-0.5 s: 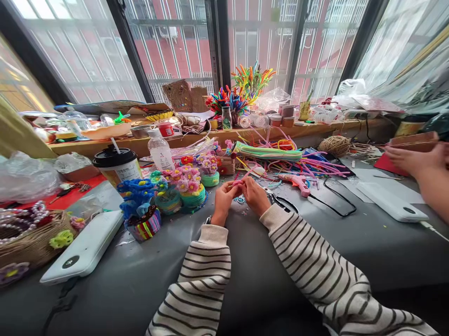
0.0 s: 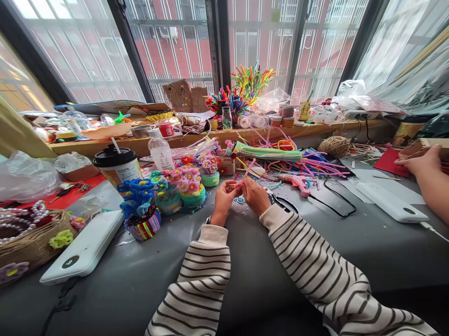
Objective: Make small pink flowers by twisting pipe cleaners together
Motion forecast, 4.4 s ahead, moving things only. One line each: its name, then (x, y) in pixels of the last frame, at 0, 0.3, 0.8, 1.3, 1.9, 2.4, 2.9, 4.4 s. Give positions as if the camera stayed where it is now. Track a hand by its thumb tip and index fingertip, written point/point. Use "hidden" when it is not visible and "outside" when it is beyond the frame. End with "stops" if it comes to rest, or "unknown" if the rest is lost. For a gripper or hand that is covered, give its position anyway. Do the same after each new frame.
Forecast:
pink pipe cleaner flower: (238, 186) (238, 186) (239, 184) (227, 181) (225, 186) (227, 179) stops
thin brown stick: hidden hidden hidden (239, 189) (241, 188) (249, 181) (247, 177) (235, 189)
left hand: (242, 186)/(236, 183) (242, 188)/(235, 184) (241, 185)/(240, 184) (229, 183)/(226, 177) (220, 178)/(228, 174) (226, 180)/(227, 175) (229, 181)/(227, 177) (227, 180)/(224, 178)
right hand: (240, 184)/(242, 187) (240, 186)/(243, 189) (243, 182)/(243, 189) (242, 199)/(244, 197) (248, 195)/(249, 197) (248, 183)/(248, 187) (239, 185)/(247, 190) (229, 199)/(243, 203)

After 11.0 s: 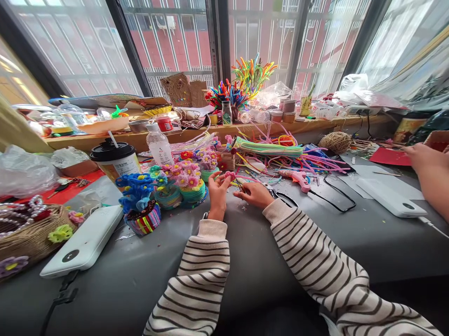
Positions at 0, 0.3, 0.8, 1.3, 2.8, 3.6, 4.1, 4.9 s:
right hand: (233, 194)/(246, 196) (235, 192)/(246, 196) (235, 191)/(248, 196) (233, 194)/(248, 197) (244, 181)/(241, 199) (236, 190)/(244, 201) stops

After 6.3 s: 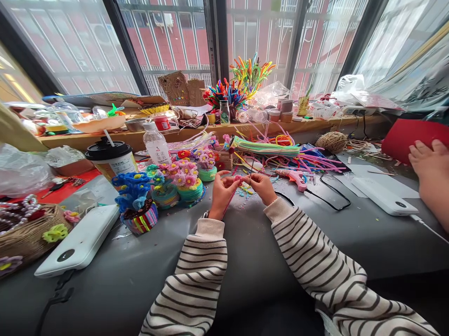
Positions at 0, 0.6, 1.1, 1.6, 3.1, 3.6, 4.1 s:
thin brown stick: (250, 171) (250, 172) (245, 178) (240, 185) (247, 186) stops
left hand: (241, 181)/(230, 174) (237, 178)/(223, 175) (234, 177)/(221, 173) (230, 177)/(218, 173) (238, 180)/(228, 174) stops
right hand: (243, 178)/(244, 182) (240, 179)/(243, 185) (241, 186)/(249, 194) (238, 196)/(252, 198) (249, 198)/(265, 195) stops

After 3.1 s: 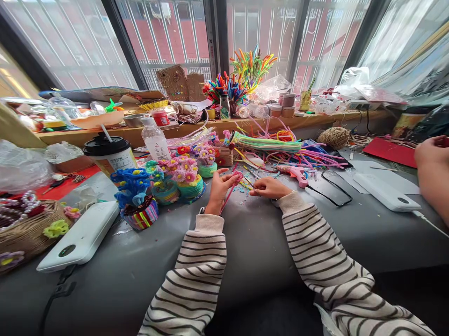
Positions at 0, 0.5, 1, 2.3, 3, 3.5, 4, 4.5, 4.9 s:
pink pipe cleaner flower: (237, 176) (237, 176) (237, 176) (240, 177) (251, 161) (235, 173) (230, 174) stops
thin brown stick: (247, 182) (248, 182) (247, 182) (249, 165) (248, 166) (247, 166) (243, 174) (237, 184) (236, 184)
left hand: (238, 176)/(228, 170) (238, 176)/(228, 170) (239, 177)/(228, 170) (241, 178)/(231, 170) (233, 172)/(240, 179) (234, 174)/(233, 173) (231, 172)/(230, 171) stops
right hand: (249, 194)/(265, 191) (249, 194)/(265, 192) (249, 195)/(266, 191) (244, 175)/(248, 181) (256, 160)/(255, 162) (240, 174)/(239, 177) (238, 178)/(235, 191) (233, 189)/(232, 203) (233, 190)/(234, 203)

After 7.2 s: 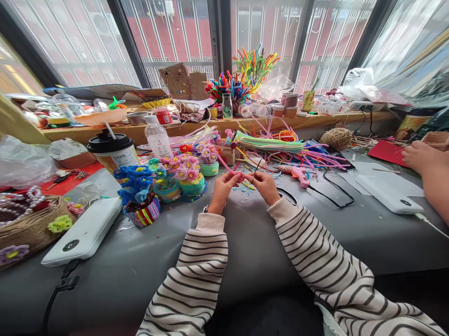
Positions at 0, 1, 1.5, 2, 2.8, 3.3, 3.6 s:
pink pipe cleaner flower: (239, 176) (233, 171) (233, 171) (233, 171) (232, 172) (232, 170) (235, 173)
thin brown stick: (257, 168) (242, 183) stops
left hand: (241, 176)/(241, 175) (233, 171)/(232, 170) (233, 171)/(232, 170) (232, 171)/(232, 169) (232, 171)/(231, 168) (231, 170)/(230, 169) (235, 172)/(234, 171)
right hand: (246, 177)/(245, 179) (241, 192)/(245, 206) (240, 190)/(247, 204) (238, 189)/(242, 204) (236, 190)/(244, 203) (239, 187)/(248, 200) (238, 189)/(243, 202)

